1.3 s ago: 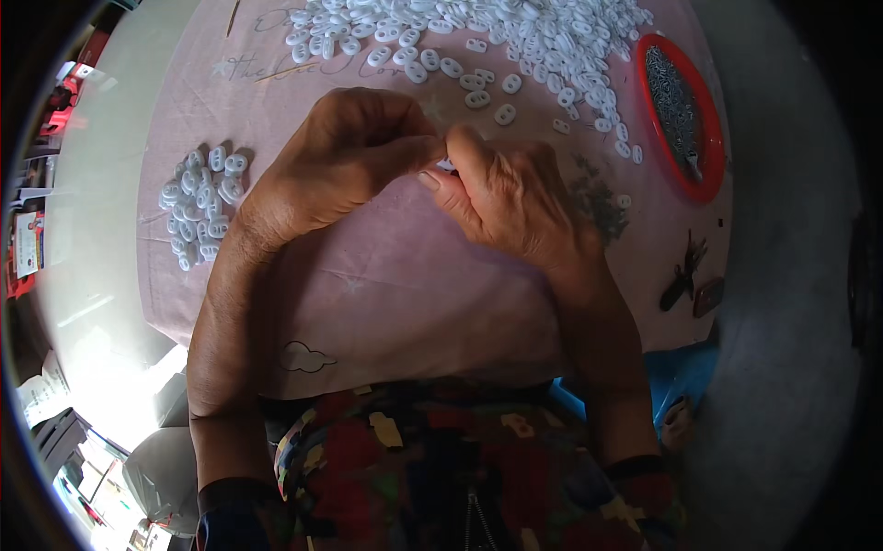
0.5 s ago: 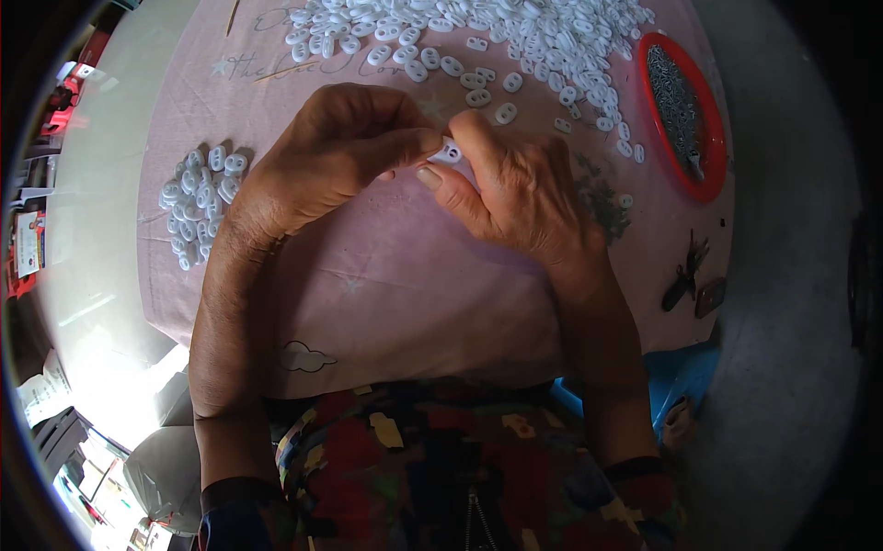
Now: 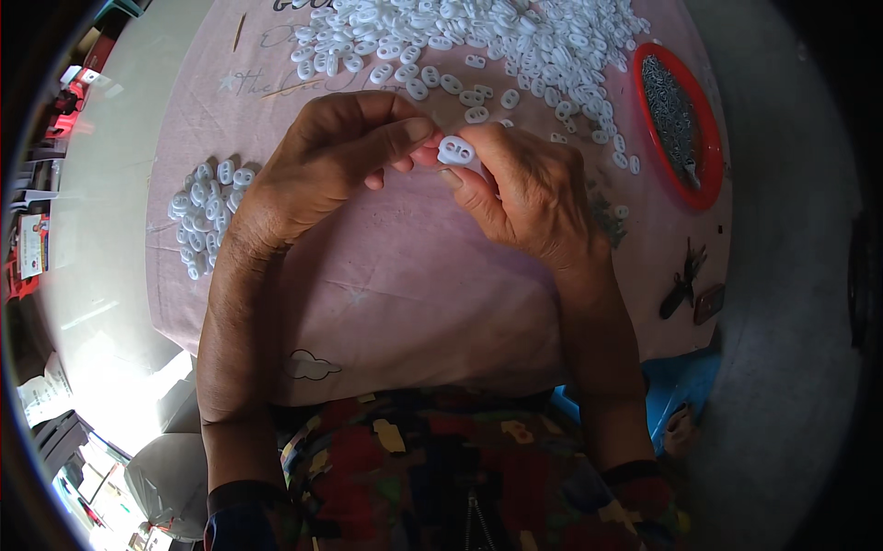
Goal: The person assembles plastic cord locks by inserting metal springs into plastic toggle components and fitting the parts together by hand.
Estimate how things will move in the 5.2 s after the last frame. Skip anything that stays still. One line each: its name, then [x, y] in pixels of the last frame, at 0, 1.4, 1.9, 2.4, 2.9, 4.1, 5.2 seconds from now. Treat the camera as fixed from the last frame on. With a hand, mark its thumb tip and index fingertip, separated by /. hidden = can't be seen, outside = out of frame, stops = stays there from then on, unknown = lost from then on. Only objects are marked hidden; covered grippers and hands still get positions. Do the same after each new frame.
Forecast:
white cord lock plunger: [483, 91] [483, 91] [483, 91] [483, 91] [483, 91] [468, 100] [486, 120]
small metal spring: hidden hidden hidden hidden hidden [578, 155] [524, 125]
left hand: [428, 125]/[434, 143] [187, 225]/[184, 208] outside outside [481, 224]/[498, 196] [465, 109]/[460, 102] [480, 123]/[483, 109]
right hand: [452, 170]/[468, 142] [450, 164]/[444, 143] [474, 138]/[474, 123] [532, 115]/[528, 96] [566, 122]/[563, 107] [591, 161]/[590, 157] [534, 134]/[531, 126]

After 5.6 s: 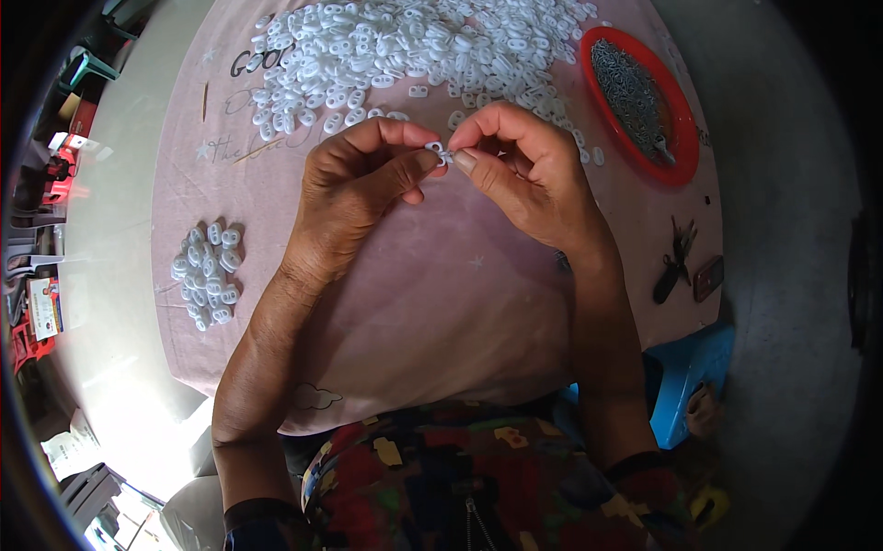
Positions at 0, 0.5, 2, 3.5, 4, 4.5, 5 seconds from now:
white cord lock plunger: [437, 153] [439, 154] [433, 151] [435, 147] [401, 132] [389, 144] [423, 152]
small metal spring: [448, 154] [451, 155] [445, 154] [443, 143] [406, 118] [417, 127] [428, 138]
white oval cord lock housing: [450, 151] [450, 151] [450, 151] [450, 151] [450, 151] [450, 141] [456, 130]
left hand: [426, 157]/[430, 139] [431, 161]/[432, 144] [417, 153]/[421, 142] [415, 144]/[424, 146] [393, 136]/[401, 129] [380, 128]/[386, 131] [407, 145]/[413, 140]
right hand: [466, 160]/[462, 146] [467, 160]/[468, 143] [463, 155]/[463, 149] [452, 144]/[449, 142] [468, 132]/[466, 125] [464, 150]/[454, 133] [476, 125]/[449, 115]

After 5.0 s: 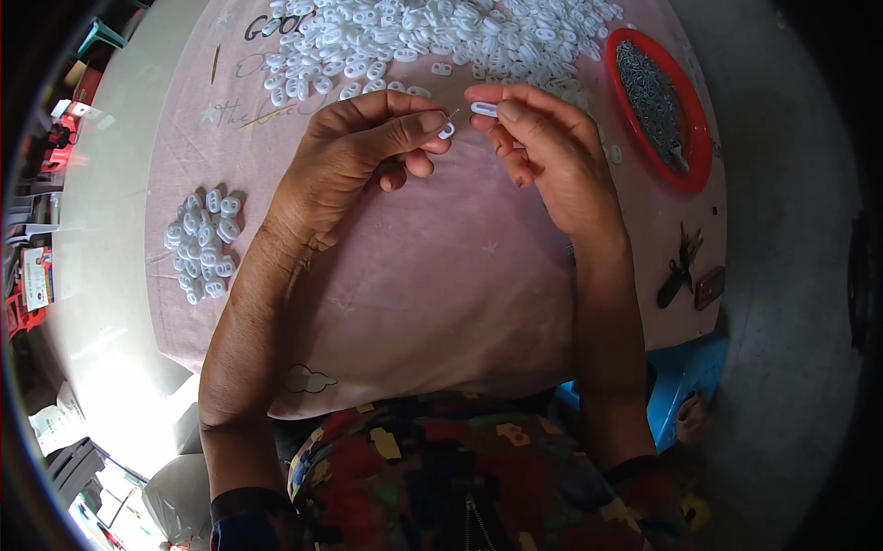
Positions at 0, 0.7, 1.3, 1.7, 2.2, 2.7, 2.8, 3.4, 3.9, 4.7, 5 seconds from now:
small metal spring: [454, 114] [460, 117] [459, 115] [461, 128] [458, 132] hidden hidden hidden hidden hidden [461, 117]
white oval cord lock housing: [484, 109] [488, 106] [483, 117] [483, 118] [472, 127] [469, 128] [471, 126] [464, 124] [460, 120] [459, 114] [471, 106]
left hand: [432, 119]/[437, 116] [437, 122]/[443, 117] [436, 116]/[444, 115] [442, 127]/[443, 127] [443, 134]/[448, 131] [444, 131]/[448, 126] [441, 129]/[448, 122] [441, 123]/[448, 121] [439, 119]/[445, 121] stops
right hand: [504, 107]/[476, 95] [497, 111]/[482, 89] [493, 129]/[484, 100] [493, 138]/[479, 91] [487, 142]/[464, 97] [487, 144]/[475, 109] [488, 141]/[477, 104] [481, 138]/[467, 101] [477, 136]/[461, 98] [460, 142]/[467, 93] [483, 121]/[482, 83]

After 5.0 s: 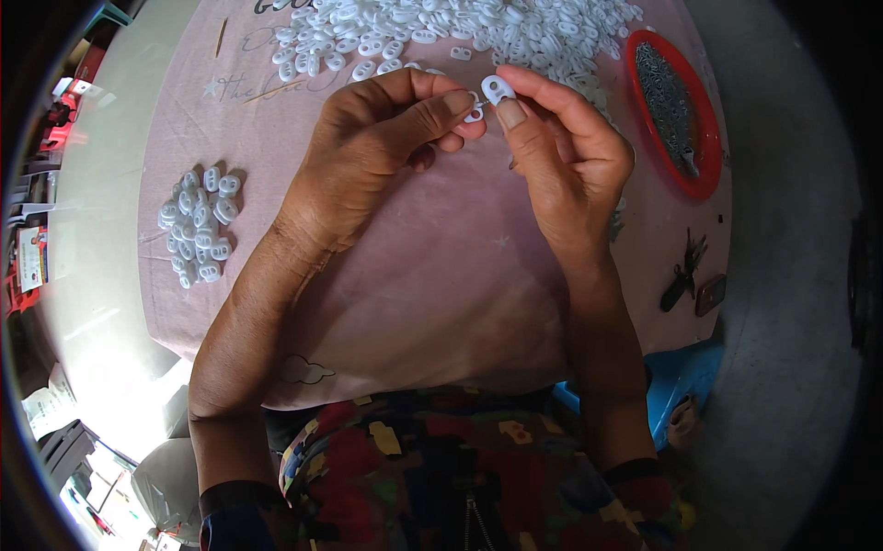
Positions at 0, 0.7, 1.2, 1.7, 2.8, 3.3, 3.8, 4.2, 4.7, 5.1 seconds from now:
white cord lock plunger: [473, 109] [467, 132] [459, 133] [476, 126] [481, 115] [482, 116] [479, 115] [480, 115] [473, 110] [476, 108]
left hand: [459, 97]/[466, 104] [467, 111]/[473, 112] [462, 108]/[468, 116] [470, 113]/[482, 110] [463, 113]/[476, 101] [461, 114]/[474, 99] [458, 114]/[472, 99] [459, 115]/[471, 100] [464, 108]/[475, 90] [468, 107]/[480, 80]
right hand: [507, 109]/[508, 70] [501, 114]/[503, 76] [520, 107]/[514, 85] [512, 113]/[507, 102] [510, 111]/[502, 101] [510, 109]/[500, 103] [510, 108]/[499, 102] [503, 112]/[496, 104] [501, 110]/[492, 99] [506, 114]/[499, 103]

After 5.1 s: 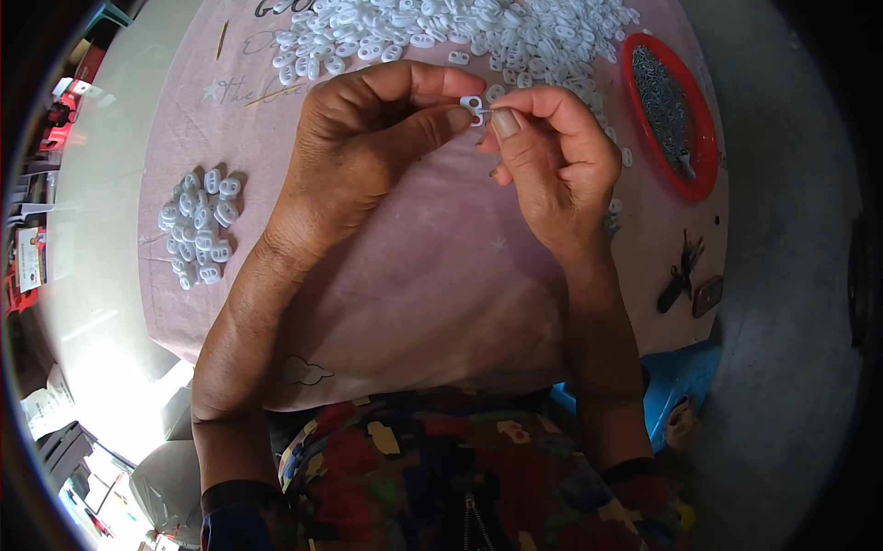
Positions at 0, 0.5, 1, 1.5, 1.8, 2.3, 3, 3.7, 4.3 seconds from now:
white cord lock plunger: [473, 112] [473, 114] [470, 116] [472, 120] [441, 92] [427, 93] [446, 107] [441, 101] [449, 101]
small metal spring: [484, 112] [483, 114] [477, 120] [480, 120] [459, 91] [460, 97] [461, 105] [457, 99] [467, 100]
white oval cord lock housing: hidden hidden hidden hidden [453, 126] [471, 120] [488, 109] [521, 90] [494, 97]
left hand: [465, 111]/[478, 84] [457, 114]/[466, 99] [459, 119]/[467, 109] [457, 118]/[465, 107] [433, 92]/[440, 88] [415, 86]/[421, 85] [436, 100]/[439, 96] [430, 95]/[436, 93] [439, 100]/[444, 97]
right hand: [503, 118]/[496, 106] [497, 121]/[495, 109] [493, 121]/[487, 113] [495, 118]/[489, 111] [484, 108]/[485, 101] [472, 135]/[475, 105] [484, 130]/[483, 79] [531, 90]/[515, 74] [514, 98]/[497, 89]

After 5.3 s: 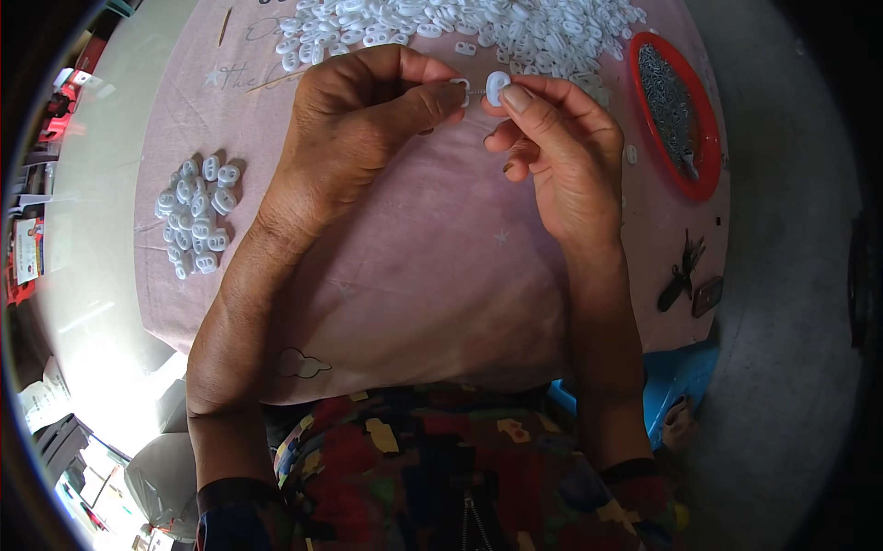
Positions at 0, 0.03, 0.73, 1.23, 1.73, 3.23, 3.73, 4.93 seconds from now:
white cord lock plunger: [462, 92] [461, 92] [458, 93] [460, 90] [464, 93] [477, 106] [480, 106] [465, 95]
left hand: [452, 89]/[459, 84] [452, 89]/[459, 84] [448, 90]/[452, 84] [455, 90]/[454, 83] [457, 92]/[456, 87] [470, 104]/[475, 102] [469, 105]/[474, 105] [457, 92]/[459, 94]
right hand: [519, 92]/[508, 82] [518, 92]/[507, 83] [512, 93]/[504, 84] [512, 94]/[504, 85] [514, 92]/[506, 83] [504, 102]/[493, 101] [501, 106]/[493, 103] [518, 101]/[506, 63]

